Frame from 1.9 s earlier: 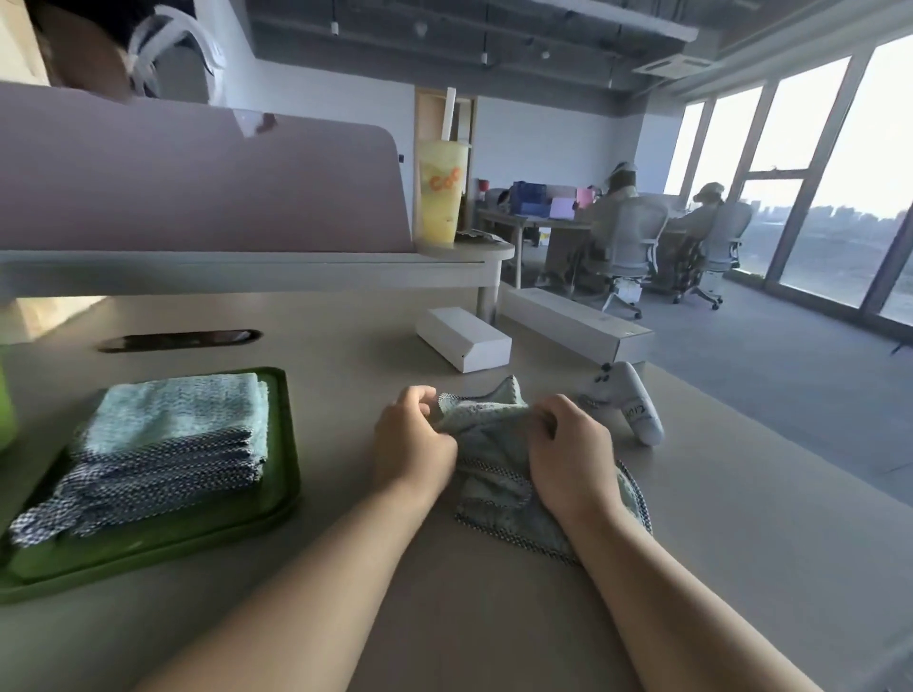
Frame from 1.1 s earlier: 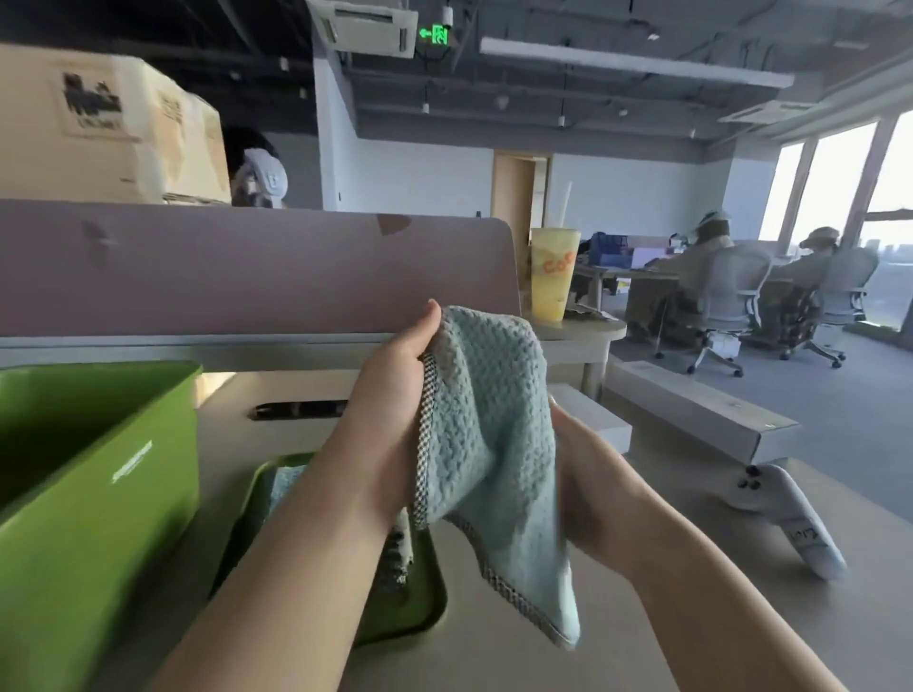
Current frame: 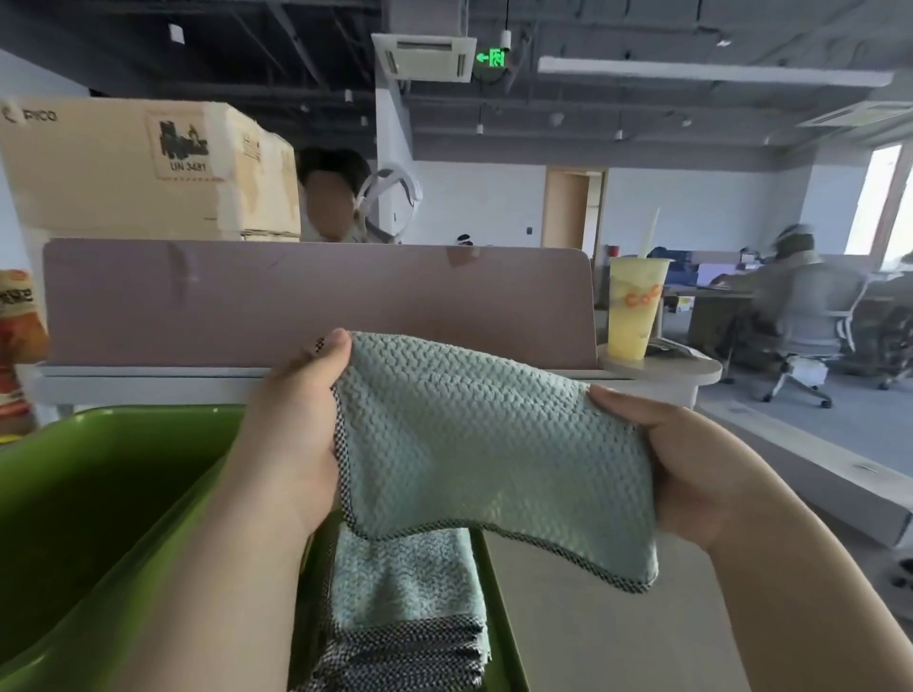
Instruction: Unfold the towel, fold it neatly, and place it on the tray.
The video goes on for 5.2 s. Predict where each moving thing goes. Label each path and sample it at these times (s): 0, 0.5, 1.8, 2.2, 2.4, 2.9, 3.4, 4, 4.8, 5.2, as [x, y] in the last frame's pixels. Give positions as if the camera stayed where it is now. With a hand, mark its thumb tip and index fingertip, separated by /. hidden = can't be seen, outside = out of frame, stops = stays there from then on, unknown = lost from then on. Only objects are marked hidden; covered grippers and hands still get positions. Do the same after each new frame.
light green towel with checkered trim: [492, 449] [508, 489] [517, 433] [513, 419] [513, 411] [528, 486] [534, 451] [551, 543] [554, 498] [567, 522]
left hand: [353, 328]/[377, 347] [363, 334]/[349, 315] [358, 366]/[361, 326] [342, 337]/[347, 337] [331, 313]/[344, 321] [447, 333]/[439, 354] [387, 307]/[387, 336] [568, 369]/[549, 378] [501, 381]/[515, 360] [522, 402]/[557, 414]
right hand: [580, 396]/[550, 408] [604, 406]/[558, 390] [680, 387]/[656, 364] [696, 382]/[678, 372] [698, 382]/[685, 375] [680, 489]/[659, 490] [686, 439]/[673, 436] [526, 457]/[509, 424] [620, 336]/[580, 357] [636, 325]/[597, 351]

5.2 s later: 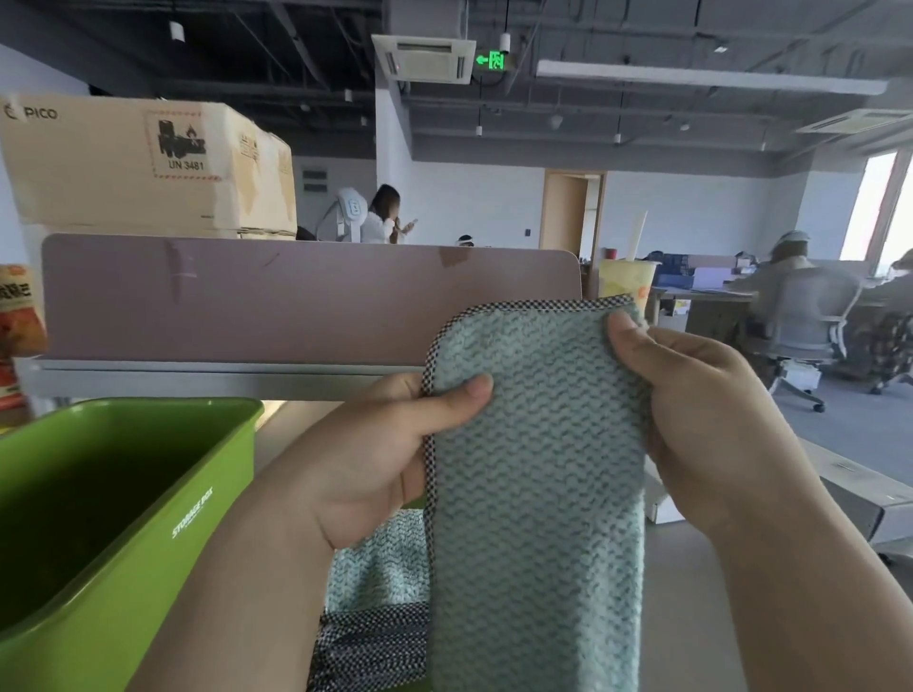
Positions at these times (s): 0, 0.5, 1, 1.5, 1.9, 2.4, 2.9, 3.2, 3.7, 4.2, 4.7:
light green towel with checkered trim: [536, 507] [499, 508] [524, 478] [510, 486] [529, 506] [498, 498] [506, 483] [499, 475] [497, 458] [501, 443] [434, 408]
left hand: [494, 393]/[528, 404] [480, 367]/[494, 372] [518, 393]/[524, 386] [509, 445]/[521, 397] [501, 341]/[513, 363] [510, 346]/[482, 369] [432, 296]/[500, 351] [480, 370]/[520, 390] [431, 309]/[470, 336] [430, 353]/[462, 340] [363, 341]/[390, 328]
right hand: [607, 322]/[570, 347] [566, 355]/[512, 376] [595, 339]/[557, 347] [598, 336]/[574, 346] [589, 351]/[583, 299] [590, 329]/[598, 343] [543, 388]/[524, 400] [555, 361]/[511, 377] [539, 399]/[506, 411] [541, 381]/[510, 396] [524, 414]/[483, 411]

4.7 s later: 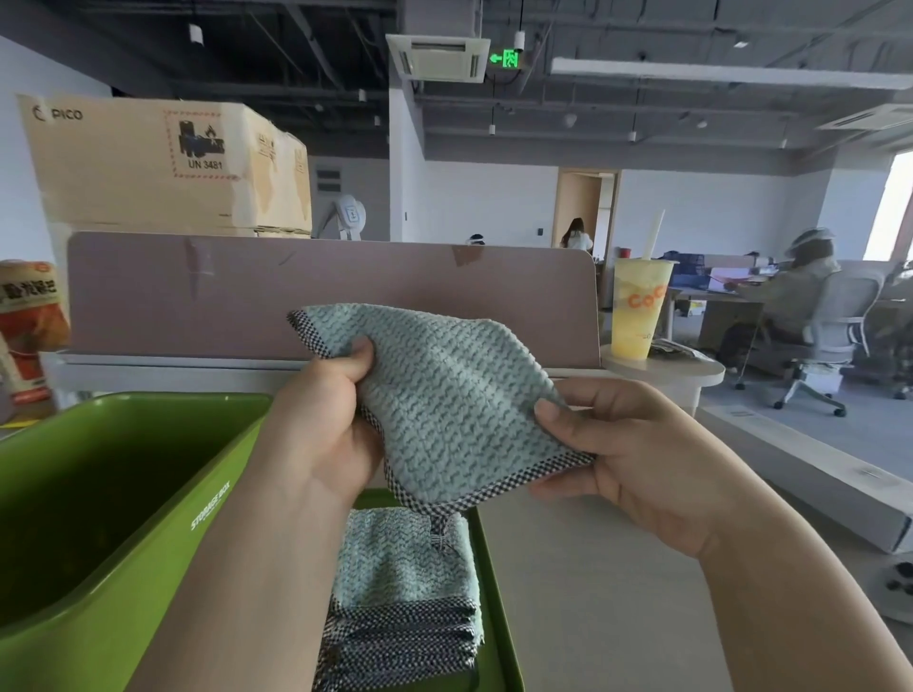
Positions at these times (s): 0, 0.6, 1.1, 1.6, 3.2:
light green towel with checkered trim: [449, 407] [517, 446] [516, 438] [523, 439] [413, 487]
left hand: [379, 339]/[405, 326] [487, 342]/[461, 324] [488, 382]/[480, 323] [493, 361]/[483, 358] [386, 480]/[384, 474]
right hand: [541, 413]/[499, 410] [569, 365]/[545, 334] [572, 406]/[563, 341] [583, 376]/[563, 370] [433, 487]/[431, 496]

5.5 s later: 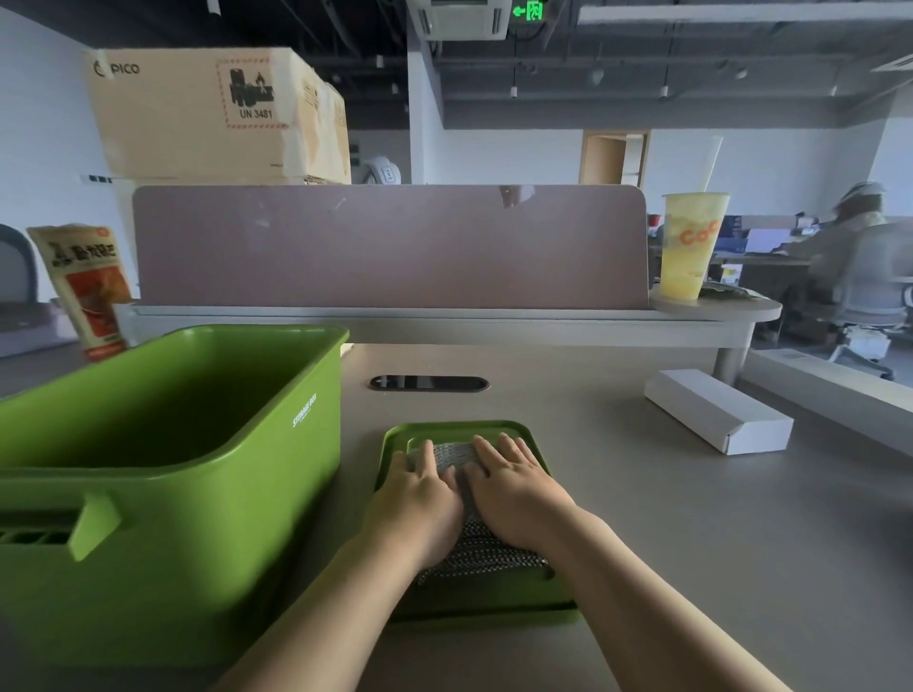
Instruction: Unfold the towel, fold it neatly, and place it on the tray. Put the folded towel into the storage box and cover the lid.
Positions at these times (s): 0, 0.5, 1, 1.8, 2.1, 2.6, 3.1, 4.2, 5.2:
light green towel with checkered trim: [462, 485] [476, 468] [481, 462] [484, 477] [494, 450] [259, 250] [148, 320] [249, 480] [252, 448]
stack of folded green towels: [471, 549] [483, 531] [487, 528] [475, 469] [491, 448] [269, 372] [188, 391] [256, 576] [252, 464]
green plastic storage box: [171, 478] [171, 478] [171, 478] [171, 478] [171, 478] [171, 478] [133, 531] [31, 511] [169, 474]
left hand: [443, 457]/[419, 432] [452, 454]/[427, 419] [444, 437]/[429, 427] [470, 429]/[423, 381] [500, 392]/[460, 366] [233, 182]/[231, 206] [89, 382]/[85, 398] [1, 422]/[49, 432] [111, 359]/[125, 371]
right hand: [472, 466]/[475, 434] [487, 449]/[493, 464] [481, 433]/[490, 453] [504, 452]/[478, 412] [514, 413]/[491, 383] [285, 259]/[279, 255] [150, 332]/[190, 352] [277, 471]/[285, 456] [368, 380]/[361, 381]

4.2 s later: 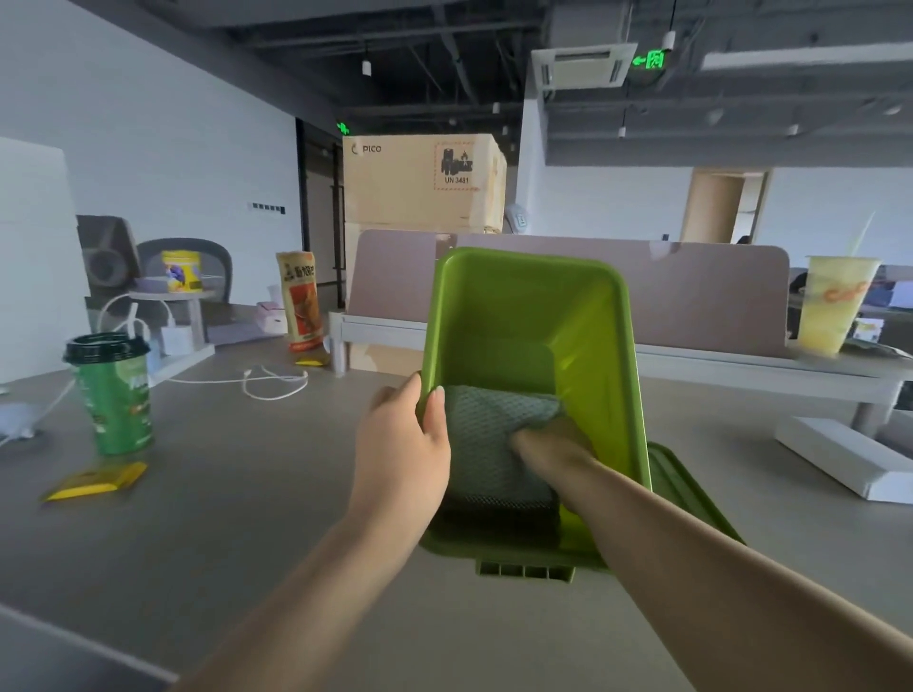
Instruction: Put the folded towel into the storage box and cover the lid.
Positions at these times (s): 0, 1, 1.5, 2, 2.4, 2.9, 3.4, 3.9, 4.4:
light green towel with checkered trim: [492, 442] [495, 421] hidden hidden hidden hidden hidden hidden hidden
stack of folded green towels: [495, 507] [494, 432] hidden hidden hidden hidden hidden hidden hidden
green plastic lid (tray): [682, 492] [682, 492] [682, 492] [684, 517] [773, 545] [805, 521] outside [720, 304] [520, 353]
green plastic storage box: [528, 414] [504, 420] [500, 432] [511, 432] stops
left hand: [430, 379]/[429, 389] [426, 352]/[420, 361] [438, 362]/[417, 371] [658, 398]/[658, 416] [673, 533]/[616, 505] [668, 503]/[631, 486] [696, 285]/[770, 332] [453, 332]/[453, 323] [499, 386]/[535, 461]
right hand: [514, 439]/[511, 431] [580, 385]/[572, 386] [567, 379]/[563, 394] [710, 519]/[700, 506] [745, 548]/[737, 513] [773, 537]/[741, 505] [791, 470]/[784, 399] [655, 337]/[624, 286] [551, 344]/[556, 350]

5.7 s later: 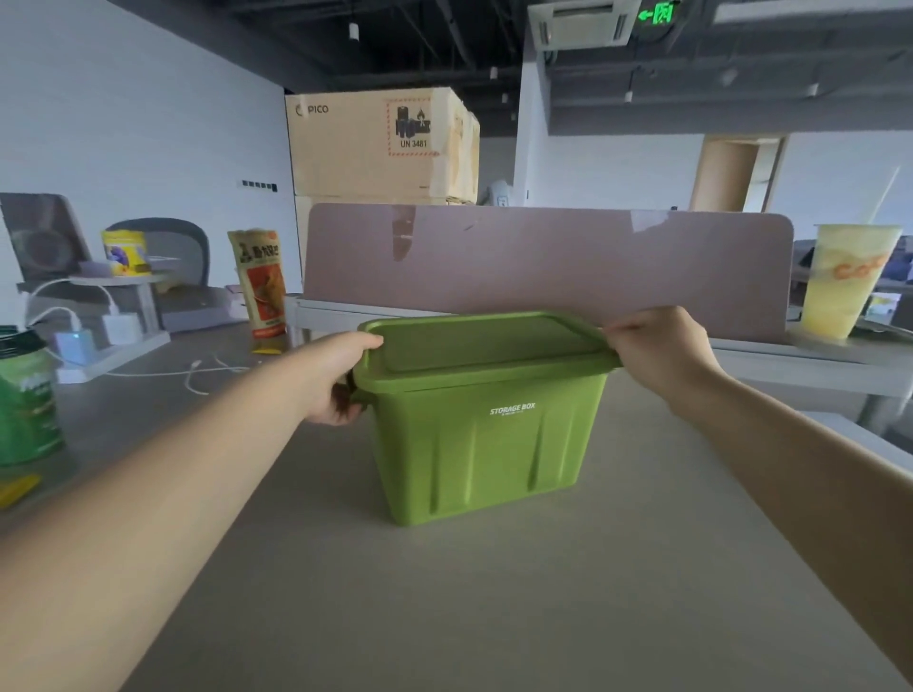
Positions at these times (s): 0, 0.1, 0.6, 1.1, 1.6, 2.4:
green plastic lid (tray): [485, 345] [484, 344] [496, 354] [533, 379] [526, 379] [541, 378]
green plastic storage box: [488, 432] [488, 432] [499, 434] [532, 468] [540, 472] [540, 472]
left hand: [391, 348]/[380, 370] [390, 349]/[382, 368] [407, 356]/[399, 369] [430, 344]/[394, 365] [486, 348]/[477, 338] [482, 345]/[456, 329]
right hand: [625, 338]/[617, 348] [619, 339]/[609, 359] [630, 361]/[643, 360] [705, 371]/[701, 386] [532, 353]/[532, 356] [593, 355]/[616, 350]

